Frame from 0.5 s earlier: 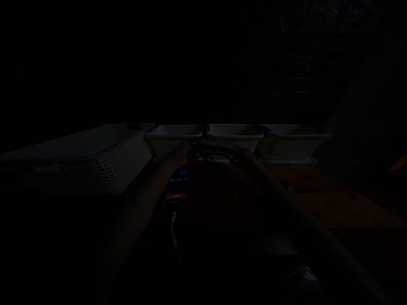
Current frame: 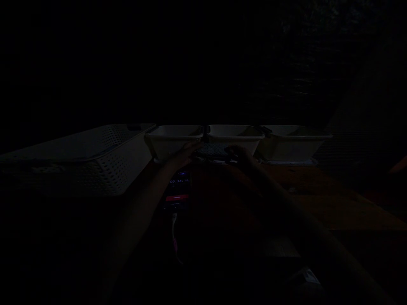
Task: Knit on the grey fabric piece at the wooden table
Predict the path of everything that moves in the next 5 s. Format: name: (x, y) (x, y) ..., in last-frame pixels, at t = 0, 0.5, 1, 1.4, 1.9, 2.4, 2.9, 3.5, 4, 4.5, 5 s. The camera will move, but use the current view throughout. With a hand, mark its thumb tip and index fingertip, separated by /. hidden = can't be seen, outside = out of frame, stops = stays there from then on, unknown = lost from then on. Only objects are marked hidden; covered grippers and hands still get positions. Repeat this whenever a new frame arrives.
grey knitted fabric piece: (214, 152) (216, 152) (213, 155) (208, 161) (210, 162) (210, 166) (208, 160) (211, 157) (210, 163) (207, 167) (211, 161)
left hand: (202, 143)/(204, 145) (205, 150)/(204, 147) (207, 152)/(210, 152) (212, 155)/(213, 154) (214, 156)/(216, 146) (215, 155)/(216, 146) (209, 148)/(206, 144) (203, 148)/(208, 145) (213, 156)/(215, 153) (214, 158)/(215, 160) (211, 155)/(211, 159)
right hand: (233, 149)/(229, 149) (227, 156)/(227, 148) (224, 158)/(226, 140) (221, 157)/(221, 147) (222, 157)/(220, 154) (220, 158)/(219, 154) (217, 160)/(215, 155) (226, 151)/(225, 150) (224, 152)/(223, 154) (221, 154)/(219, 152) (226, 148)/(224, 153)

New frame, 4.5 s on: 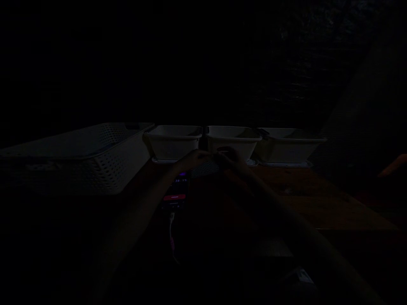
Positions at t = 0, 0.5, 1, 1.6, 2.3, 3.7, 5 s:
grey knitted fabric piece: (205, 167) (209, 161) (209, 167) (208, 168) (211, 173) (211, 172) (211, 161)
left hand: (213, 158)/(213, 160) (209, 155)/(210, 159) (213, 154)/(217, 144) (212, 149)/(213, 145) (213, 154)/(213, 152) (212, 152)/(213, 150) (212, 151)/(216, 145)

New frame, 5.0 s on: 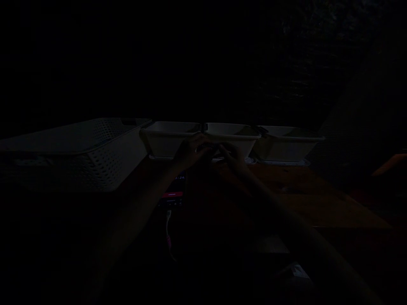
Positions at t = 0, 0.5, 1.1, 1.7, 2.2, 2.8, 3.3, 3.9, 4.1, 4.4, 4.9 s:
grey knitted fabric piece: (210, 158) (210, 156) (213, 156) (213, 155) (213, 154) (214, 152) (221, 145) (214, 151) (213, 157) (213, 151) (216, 149)
left hand: (211, 148)/(215, 143) (214, 152)/(216, 145) (214, 154)/(214, 148) (215, 157)/(216, 148) (214, 153)/(216, 147) (214, 150)/(213, 145) (215, 163)/(215, 160) (206, 143)/(208, 136) (207, 148)/(210, 140) (204, 144)/(204, 144) (204, 147)/(203, 139)
right hand: (220, 146)/(216, 146) (221, 147)/(219, 150) (221, 150)/(219, 148) (219, 152)/(218, 151) (219, 152)/(218, 151) (224, 146)/(223, 147) (219, 149)/(218, 156) (213, 161)/(214, 165) unknown

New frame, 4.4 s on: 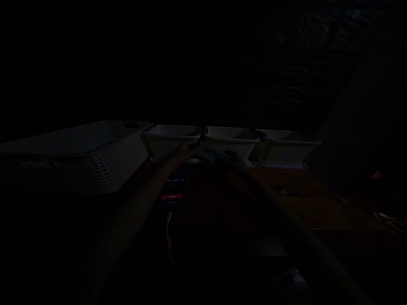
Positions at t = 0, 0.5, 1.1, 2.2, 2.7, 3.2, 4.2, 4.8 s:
left hand: (204, 148)/(203, 147) (204, 150)/(203, 142) (206, 153)/(207, 148) (204, 150)/(207, 146) (202, 152)/(206, 149) (204, 153)/(206, 151) (209, 158)/(213, 154) (208, 158)/(210, 149)
right hand: (218, 159)/(220, 158) (226, 150)/(232, 146) (228, 151)/(229, 149) (225, 153)/(225, 151) (225, 153)/(224, 152) (224, 154)/(224, 153) (214, 165)/(213, 151) (218, 165)/(219, 163)

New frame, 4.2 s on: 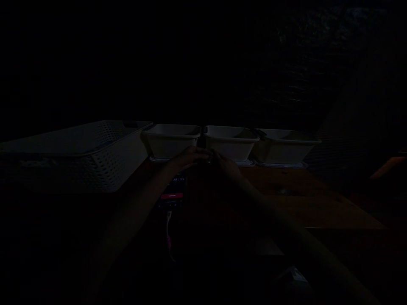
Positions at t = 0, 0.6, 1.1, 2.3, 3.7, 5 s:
grey knitted fabric piece: (212, 158) (213, 157) (212, 157) (210, 155) (204, 161) (205, 163)
left hand: (209, 157)/(212, 153) (208, 157)/(209, 148) (207, 154)/(206, 147) (200, 141)/(200, 147) (207, 151)/(208, 153) (209, 149)/(209, 155)
right hand: (214, 165)/(212, 151) (218, 164)/(218, 162) (213, 164)/(212, 161) (224, 148)/(225, 155) (216, 154)/(215, 158) (218, 152)/(219, 158)

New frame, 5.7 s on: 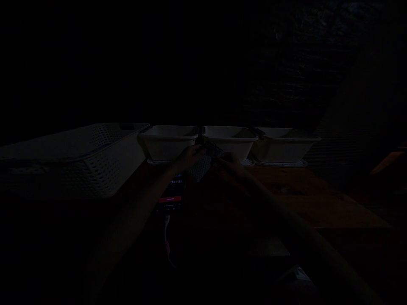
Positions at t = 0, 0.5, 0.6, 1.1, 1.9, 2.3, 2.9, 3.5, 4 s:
grey knitted fabric piece: (203, 164) (203, 163) (203, 163) (203, 159) (203, 156) (203, 154) (204, 153) (204, 166) (205, 172)
left hand: (206, 150)/(206, 153) (206, 150)/(206, 153) (206, 150)/(205, 154) (204, 147)/(204, 150) (201, 144)/(202, 146) (201, 144)/(200, 147) (202, 144)/(202, 148) (208, 153)/(210, 152) (210, 154)/(212, 155)
right hand: (214, 158)/(213, 164) (209, 163)/(212, 170) (210, 162)/(212, 169) (208, 163)/(211, 172) (205, 169)/(214, 174) (205, 173)/(212, 176) (206, 171)/(208, 174) (219, 150)/(217, 158) (216, 153)/(214, 160)

